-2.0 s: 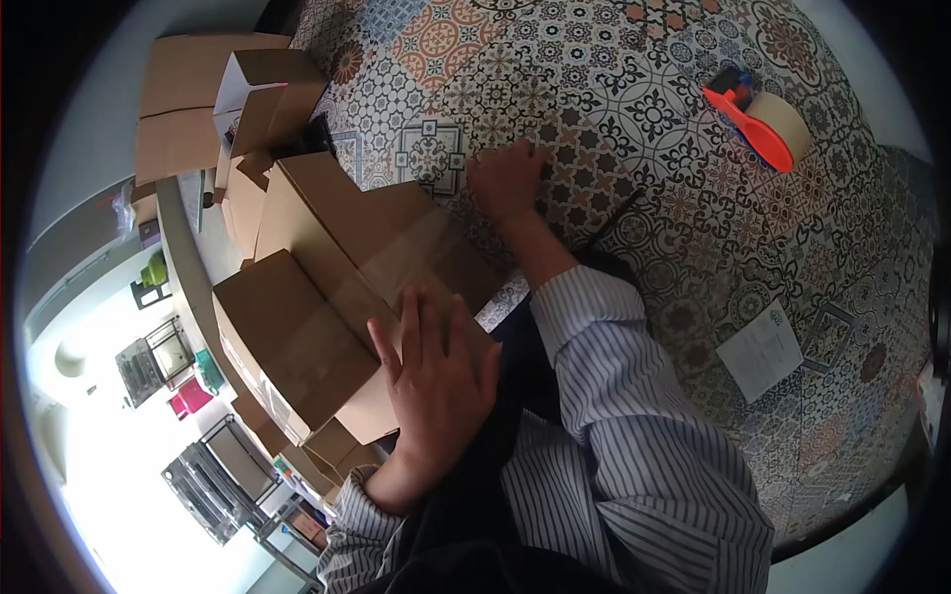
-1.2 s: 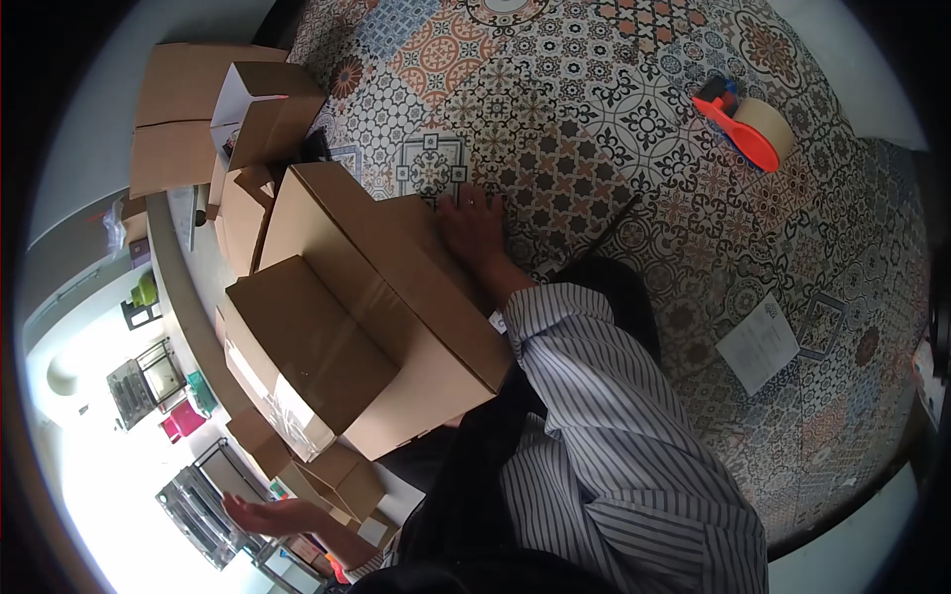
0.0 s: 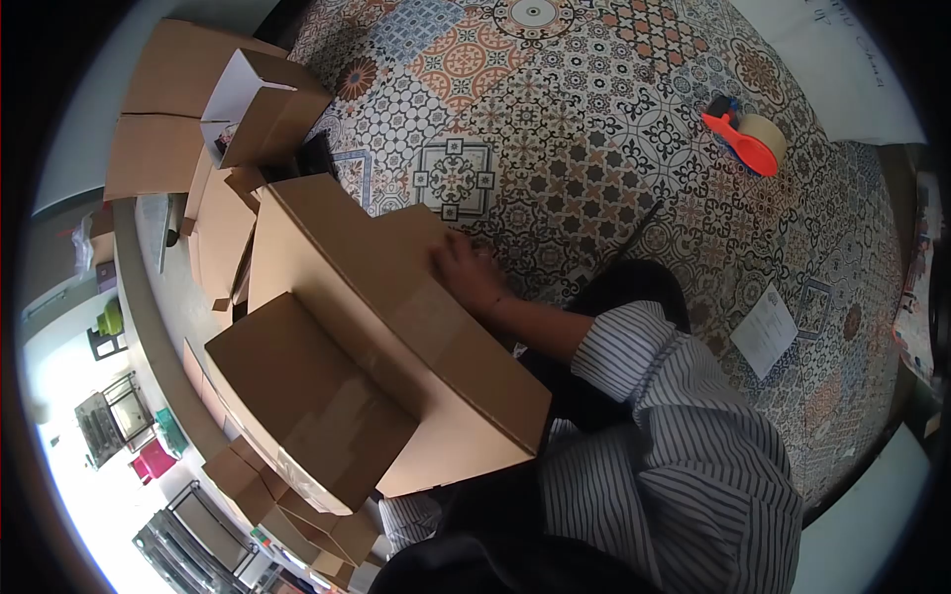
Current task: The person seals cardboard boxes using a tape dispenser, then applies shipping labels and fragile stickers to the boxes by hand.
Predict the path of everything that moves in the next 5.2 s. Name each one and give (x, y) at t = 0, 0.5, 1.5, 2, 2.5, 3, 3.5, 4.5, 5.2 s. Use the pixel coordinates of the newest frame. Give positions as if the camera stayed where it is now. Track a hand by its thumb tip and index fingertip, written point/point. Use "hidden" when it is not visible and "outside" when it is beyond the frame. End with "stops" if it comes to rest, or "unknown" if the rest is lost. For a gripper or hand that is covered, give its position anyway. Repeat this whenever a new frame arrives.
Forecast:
taped stack of cardboard boxes: (371, 342) (396, 332) (386, 312) (379, 317) (385, 318) (384, 316) (376, 321) stops
orange and blue tape dispenser: (743, 137) (743, 137) (743, 137) (743, 137) (745, 121) (722, 133) (736, 98) (194, 571) (225, 484)
left hand: (342, 409)/(358, 391) (340, 403)/(358, 382) (316, 425)/(339, 388) (327, 444)/(350, 405) (348, 449)/(361, 421) (355, 448)/(361, 423) (297, 523)/(286, 491) (299, 412)/(305, 413) (355, 320)/(366, 318)
right hand: (425, 263)/(436, 236) (455, 222)/(479, 243) (615, 120)/(632, 102) (763, 163)/(779, 122) (791, 114)/(794, 114) (744, 142)/(726, 140) (803, 167)/(752, 38) outside/(187, 573) (224, 503)/(217, 479)

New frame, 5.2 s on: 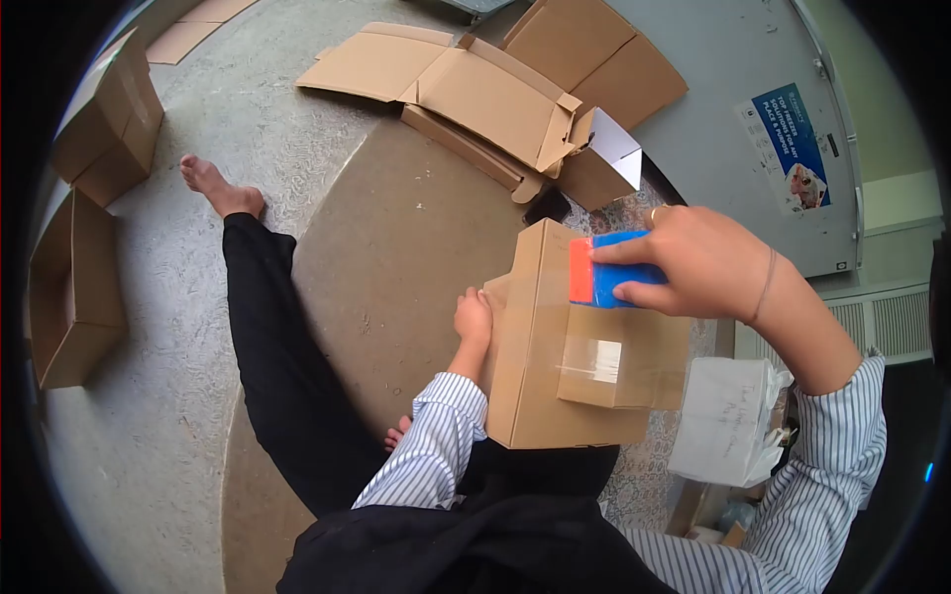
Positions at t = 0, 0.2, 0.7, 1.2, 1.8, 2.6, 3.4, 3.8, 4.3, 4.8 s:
taped stack of cardboard boxes: (580, 342) (580, 342) (580, 342) (580, 342) (580, 342) (580, 342) (580, 342) (580, 342) (590, 319) (581, 327)
orange and blue tape dispenser: (612, 270) (625, 275) (669, 292) (706, 315) (728, 339) (635, 357) (599, 346) (597, 340) (612, 346) (622, 368)
left hand: (481, 289)/(475, 295) (486, 296)/(466, 277) (551, 303)/(535, 254) (634, 408)/(651, 383) (665, 359)/(680, 314) (687, 366)/(702, 332) (677, 325)/(653, 278) (668, 412)/(654, 393) (655, 405)/(646, 381) (651, 402)/(652, 382)
right hand: (636, 288)/(616, 257) (651, 298)/(632, 265) (678, 303)/(660, 275) (708, 321)/(690, 292) (724, 349)/(715, 321) (634, 367)/(630, 351) (604, 355)/(600, 344) (604, 346)/(601, 346) (615, 357)/(611, 342) (625, 379)/(622, 360)

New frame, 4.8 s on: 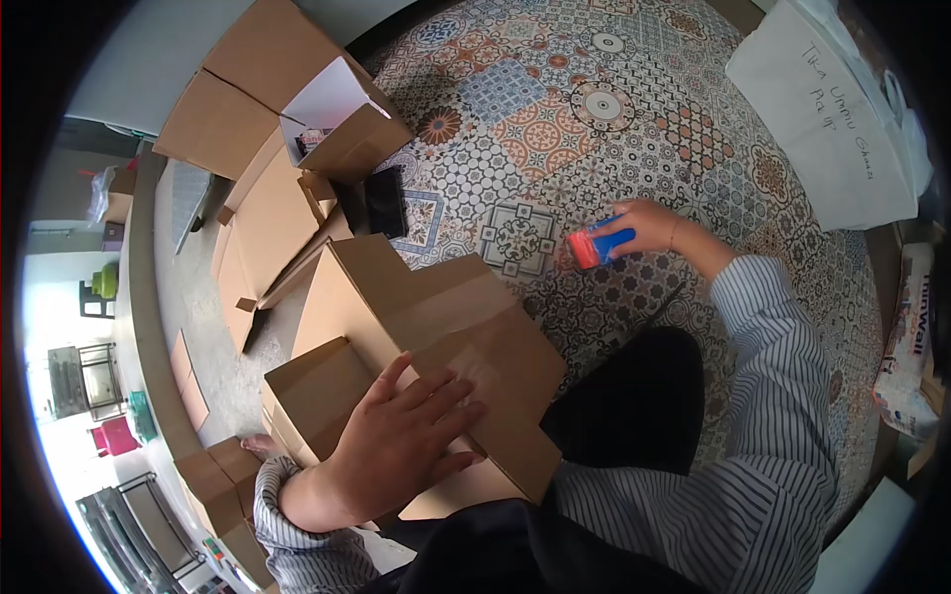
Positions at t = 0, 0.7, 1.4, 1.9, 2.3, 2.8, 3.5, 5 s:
taped stack of cardboard boxes: (416, 364) (401, 366) (376, 375) (447, 340) (452, 334) (406, 374) (405, 361) (436, 380)
orange and blue tape dispenser: (599, 245) (527, 276) (637, 199) (637, 199) (637, 199) hidden hidden (664, 409)
left hand: (476, 458)/(480, 407) (446, 474)/(461, 424) (504, 429)/(503, 383) (215, 466)/(204, 418) (379, 408)/(395, 382) (366, 398)/(382, 368) (398, 396)/(386, 386) (593, 469)/(594, 442)
right hand: (611, 261)/(588, 239) (493, 289)/(487, 282) (525, 253)/(540, 216) (501, 237)/(488, 248) (568, 238)/(551, 242) (625, 344)/(587, 329) (526, 268)/(525, 261) (696, 466)/(725, 423)

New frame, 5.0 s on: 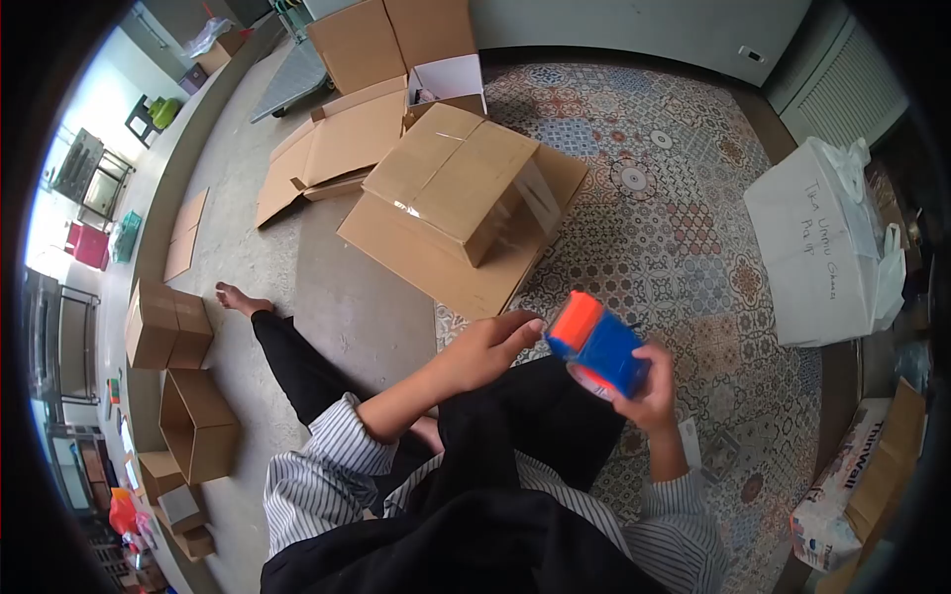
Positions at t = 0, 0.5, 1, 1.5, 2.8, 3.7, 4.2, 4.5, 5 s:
taped stack of cardboard boxes: (461, 205) (461, 205) (461, 205) (461, 205) (448, 218) (494, 197) (447, 179) (428, 178) (438, 182)
orange and blue tape dispenser: (594, 345) (569, 380) (593, 306) (582, 311) (536, 301) (531, 293) (566, 295) (525, 283) (507, 272)
left hand: (534, 326)/(538, 328) (524, 340)/(526, 342) (418, 159)/(404, 150) (503, 249)/(504, 199) (465, 316)/(474, 307) (480, 197)/(439, 153) (395, 138)/(370, 128) (370, 130)/(354, 123) (383, 137)/(365, 124)
right hand: (608, 393)/(639, 349) (589, 434)/(600, 396) (610, 353)/(614, 310) (594, 353)/(598, 315) (546, 331)/(536, 295) (546, 321)/(533, 287) (584, 328)/(576, 291) (546, 312)/(529, 278) (510, 289)/(509, 270)

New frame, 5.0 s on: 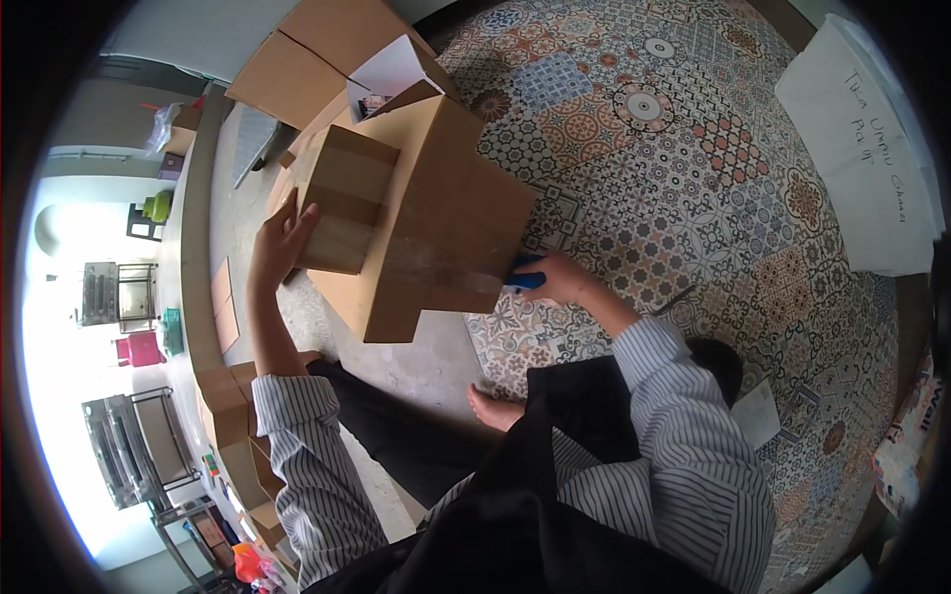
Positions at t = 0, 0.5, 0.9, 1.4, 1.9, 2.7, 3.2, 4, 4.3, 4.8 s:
taped stack of cardboard boxes: (401, 215) (391, 215) (421, 228) (446, 255) (466, 253) (494, 291) (502, 270) (494, 275) stops
orange and blue tape dispenser: (525, 273) (678, 208) stops
left hand: (313, 207)/(297, 192) (328, 212)/(300, 195) (292, 237)/(315, 232) (346, 293)/(376, 278) (365, 295)/(397, 277) (408, 359)/(443, 325) (460, 331)/(482, 320) (457, 313)/(478, 297) (430, 317)/(453, 303) (359, 317)/(392, 285)
right hand: (531, 295)/(525, 271) (510, 263)/(508, 262) (552, 227)/(554, 211) (558, 179)/(547, 186) (586, 185)/(569, 189) (567, 346)/(613, 302) unknown

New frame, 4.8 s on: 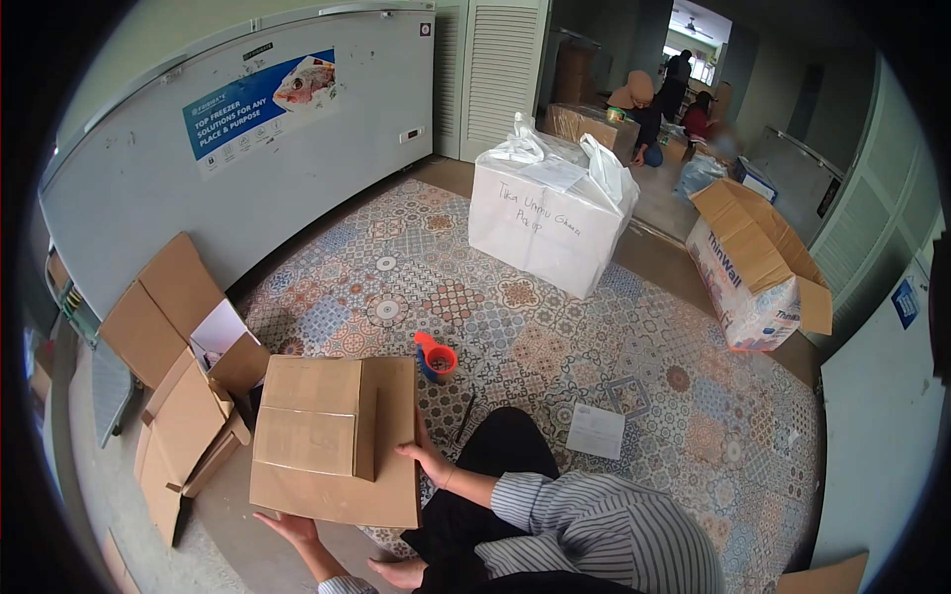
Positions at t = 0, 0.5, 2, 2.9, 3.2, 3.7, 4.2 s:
taped stack of cardboard boxes: (336, 437) (342, 445) (314, 473) (325, 458) (342, 447) stops
orange and blue tape dispenser: (434, 356) (434, 356) (433, 353) (425, 372) (443, 326) (409, 410) (356, 552)
left hand: (256, 513)/(272, 485) (299, 566)/(306, 534) (360, 530)/(366, 524) (339, 536)/(325, 537) (402, 538)/(372, 550) (301, 562)/(281, 566) (304, 585)/(319, 570)
right hand: (400, 448)/(417, 409) (397, 412)/(386, 377) (431, 366)/(423, 346) (434, 375)/(412, 366) (456, 331)/(440, 320) (427, 437)/(400, 391) (386, 567)/(332, 584)

